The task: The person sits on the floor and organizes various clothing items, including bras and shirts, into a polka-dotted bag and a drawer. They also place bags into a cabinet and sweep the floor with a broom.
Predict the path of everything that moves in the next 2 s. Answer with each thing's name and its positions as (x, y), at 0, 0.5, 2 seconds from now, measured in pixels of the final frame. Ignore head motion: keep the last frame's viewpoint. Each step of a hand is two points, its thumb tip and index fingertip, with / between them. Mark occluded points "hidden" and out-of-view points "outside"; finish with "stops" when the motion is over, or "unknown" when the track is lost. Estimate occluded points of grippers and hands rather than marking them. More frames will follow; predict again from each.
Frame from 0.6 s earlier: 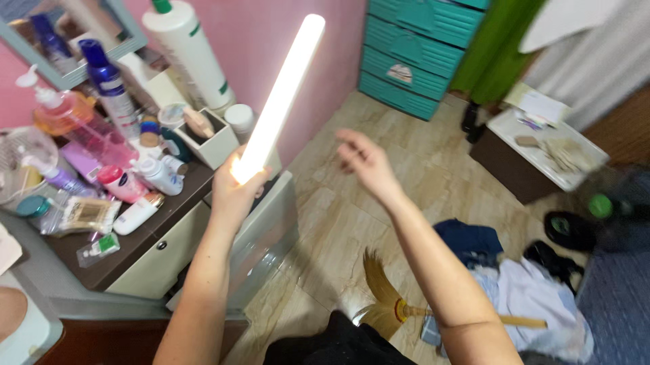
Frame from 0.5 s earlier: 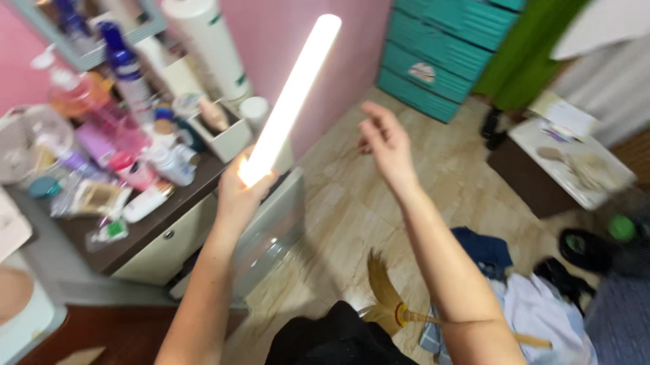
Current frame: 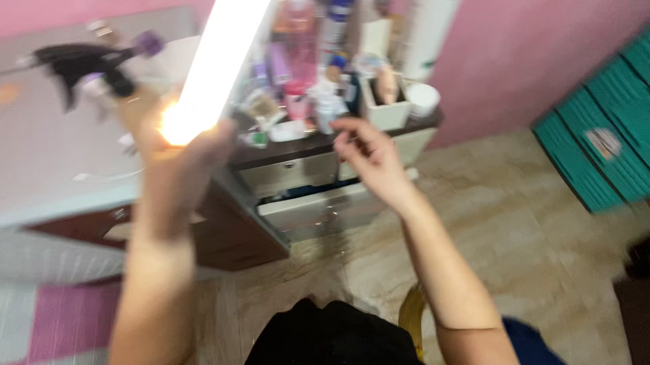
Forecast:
glowing white LED tube light: (221, 51) outside outside
peach spray bottle with black trigger: (130, 105) (130, 105) (101, 112)
left hand: (223, 128)/(214, 105) outside (14, 144)/outside
right hand: (340, 148)/(333, 128) (190, 142)/(198, 97) (59, 105)/(83, 92)

